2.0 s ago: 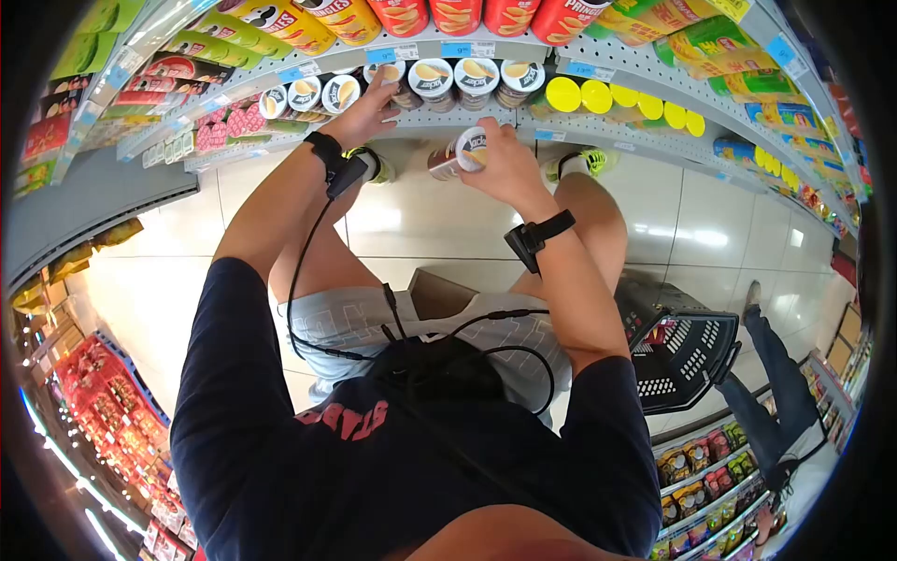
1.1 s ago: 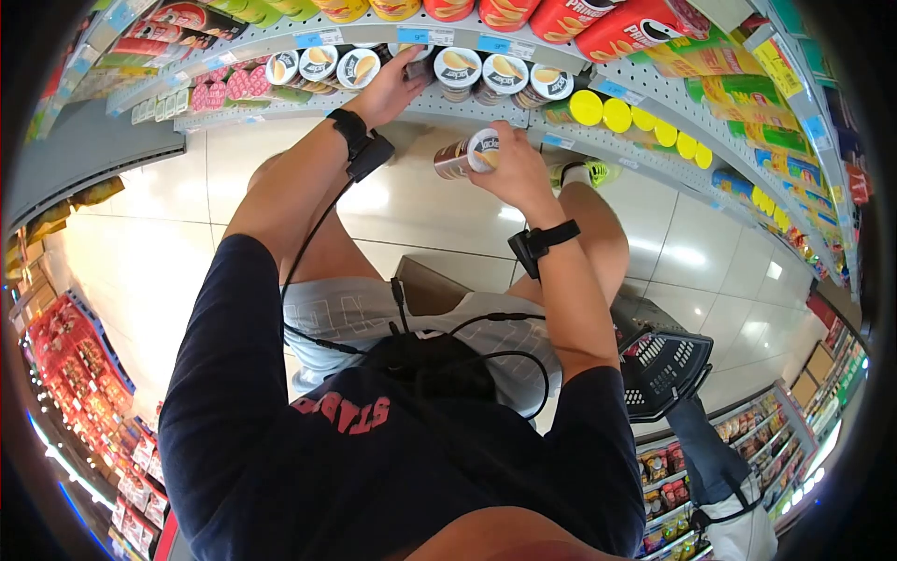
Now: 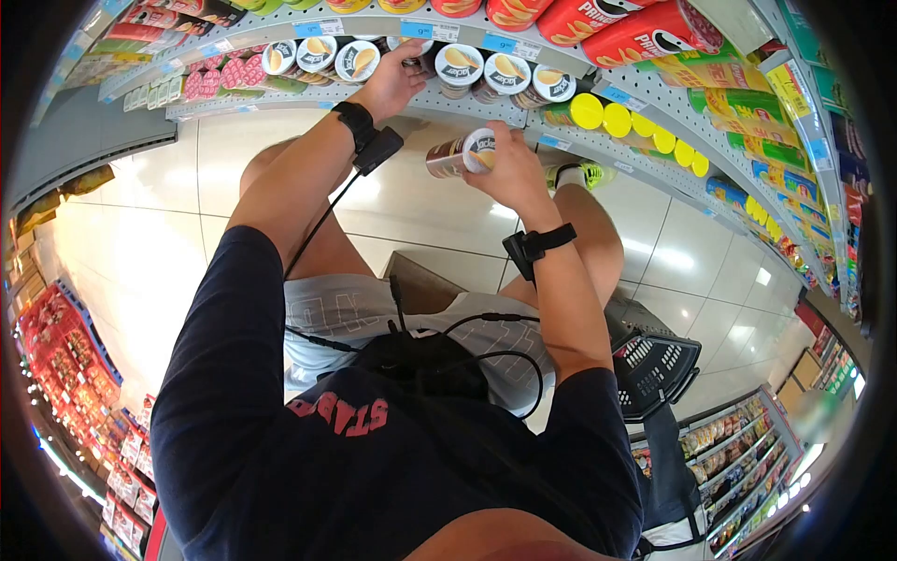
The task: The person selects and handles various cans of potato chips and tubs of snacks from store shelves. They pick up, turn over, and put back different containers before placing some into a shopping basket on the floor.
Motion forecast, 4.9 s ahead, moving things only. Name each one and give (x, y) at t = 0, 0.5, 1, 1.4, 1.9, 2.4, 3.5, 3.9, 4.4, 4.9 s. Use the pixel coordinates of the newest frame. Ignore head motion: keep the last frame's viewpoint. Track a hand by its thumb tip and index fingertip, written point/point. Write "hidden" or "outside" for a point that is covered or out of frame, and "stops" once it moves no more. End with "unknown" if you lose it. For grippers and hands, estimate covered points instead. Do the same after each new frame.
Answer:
maroon Jacker chip can with white lid: (461, 154) (464, 155) (473, 156) (469, 157) (472, 149) (459, 137) (405, 58) (407, 70) stops
dark Jacker chip can with white lid: (413, 56) (412, 44) (416, 53) (412, 54) (412, 52) (387, 56) hidden hidden hidden hidden
left hand: (419, 47)/(428, 42) (419, 49)/(426, 56) (413, 32)/(422, 47) (411, 29)/(426, 37) (410, 32)/(423, 37) (363, 65)/(384, 68) (357, 69)/(353, 71) (366, 71)/(372, 77) (341, 48)/(348, 69) (330, 116)/(349, 108)
right hand: (471, 175)/(492, 128) (468, 176)/(489, 130) (476, 183)/(498, 142) (478, 178)/(496, 133) (481, 169)/(503, 125) (470, 158)/(507, 113) (399, 63)/(405, 49) (457, 132)/(481, 109) (616, 358)/(605, 353) (608, 382)/(589, 368)

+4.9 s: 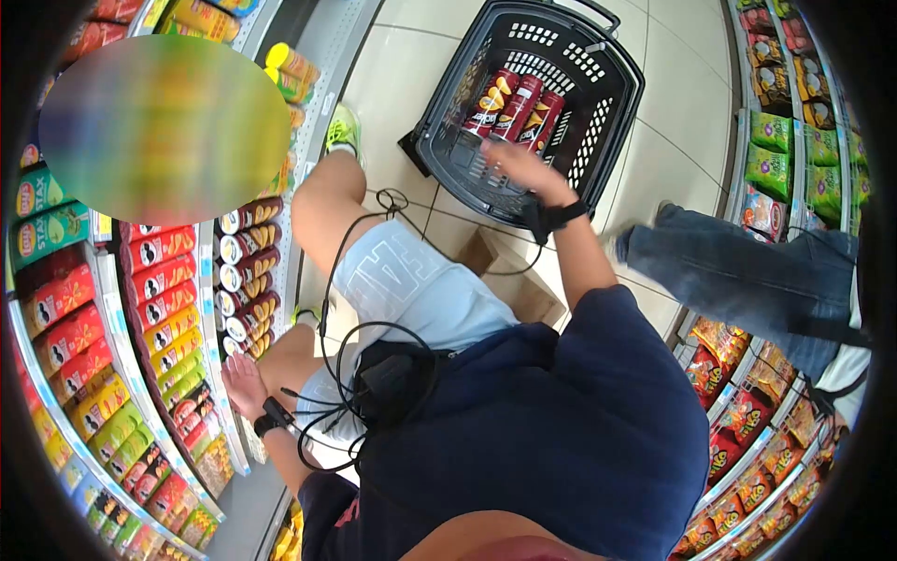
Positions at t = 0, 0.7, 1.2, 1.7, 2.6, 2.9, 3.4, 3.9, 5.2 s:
maroon Jacker chip can with white lid: (492, 102) (492, 102) (492, 102) (505, 96) (224, 472) (238, 489) (239, 481) (244, 462) (252, 369)
left hand: (222, 369)/(228, 356) (242, 403)/(240, 388) (254, 411)/(250, 397) (260, 428)/(252, 415) (264, 480)/(248, 474) (277, 482)/(253, 488) (266, 459)/(244, 477) (256, 442)/(238, 458) (256, 361)/(250, 372)
right hand: (486, 141)/(488, 158) (466, 143)/(466, 148) (472, 131)/(477, 133) (500, 114)/(504, 98) (182, 467)/(169, 453) (197, 483)/(180, 479) (229, 477)/(213, 492) (249, 458)/(231, 468) (229, 328)/(224, 324)

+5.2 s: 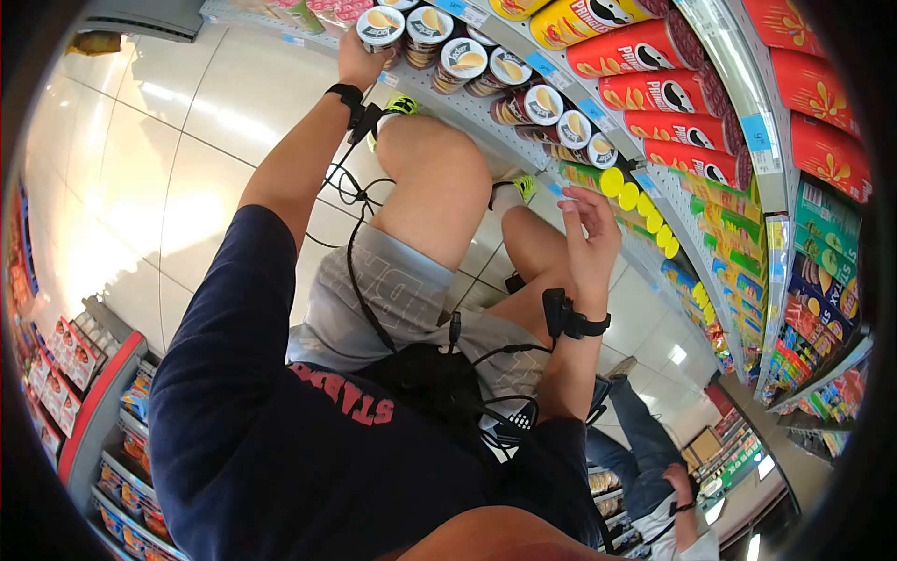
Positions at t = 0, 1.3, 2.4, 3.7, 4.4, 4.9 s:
maroon Jacker chip can with white lid: (527, 351) (527, 351) (531, 354) (507, 220) (513, 268) (466, 254)
left hand: (393, 49)/(374, 28) (344, 45)/(336, 40) (220, 205)/(217, 174) (346, 229)/(343, 148) (404, 279)/(401, 263) (381, 278)/(394, 213)
right hand: (568, 205)/(572, 191) (571, 411)/(568, 407) (537, 348)/(526, 339) (553, 364)/(623, 322) (557, 395)/(636, 337) (504, 362)/(516, 354)

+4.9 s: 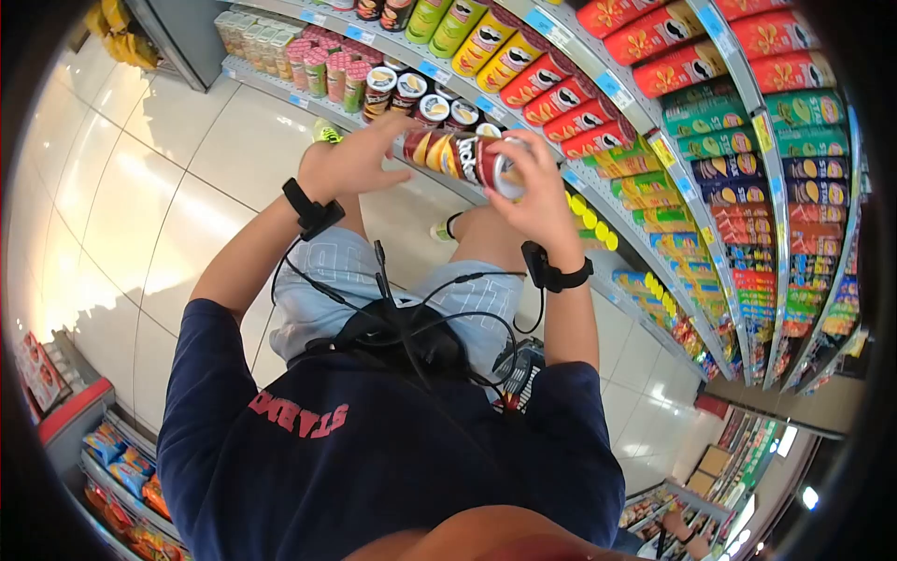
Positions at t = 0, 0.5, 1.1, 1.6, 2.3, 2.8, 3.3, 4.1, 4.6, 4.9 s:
maroon Jacker chip can with white lid: (457, 157) (430, 136) (397, 117) (393, 112) (397, 101) (406, 105) stops
maroon Jacker chip can with white lid: (498, 396) (498, 396) (498, 396) (498, 396) (498, 396) (498, 396) (498, 396) (494, 394) (511, 387) (590, 396)
left hand: (408, 175)/(422, 124) (428, 166)/(432, 92) (406, 125)/(377, 99) (399, 122)/(374, 91) (405, 112)/(379, 86) (386, 107)/(363, 80) (413, 80)/(394, 58) (334, 142)/(324, 126) (372, 145)/(367, 133) (370, 149)/(374, 137)
right hand: (493, 191)/(497, 149) (434, 161)/(436, 104) (517, 136)/(516, 134) (521, 150)/(523, 147) (524, 154)/(525, 153) (522, 159)/(523, 158) (644, 263)/(640, 253) (481, 376)/(471, 374) (530, 389)/(518, 378) (585, 400)/(579, 394)

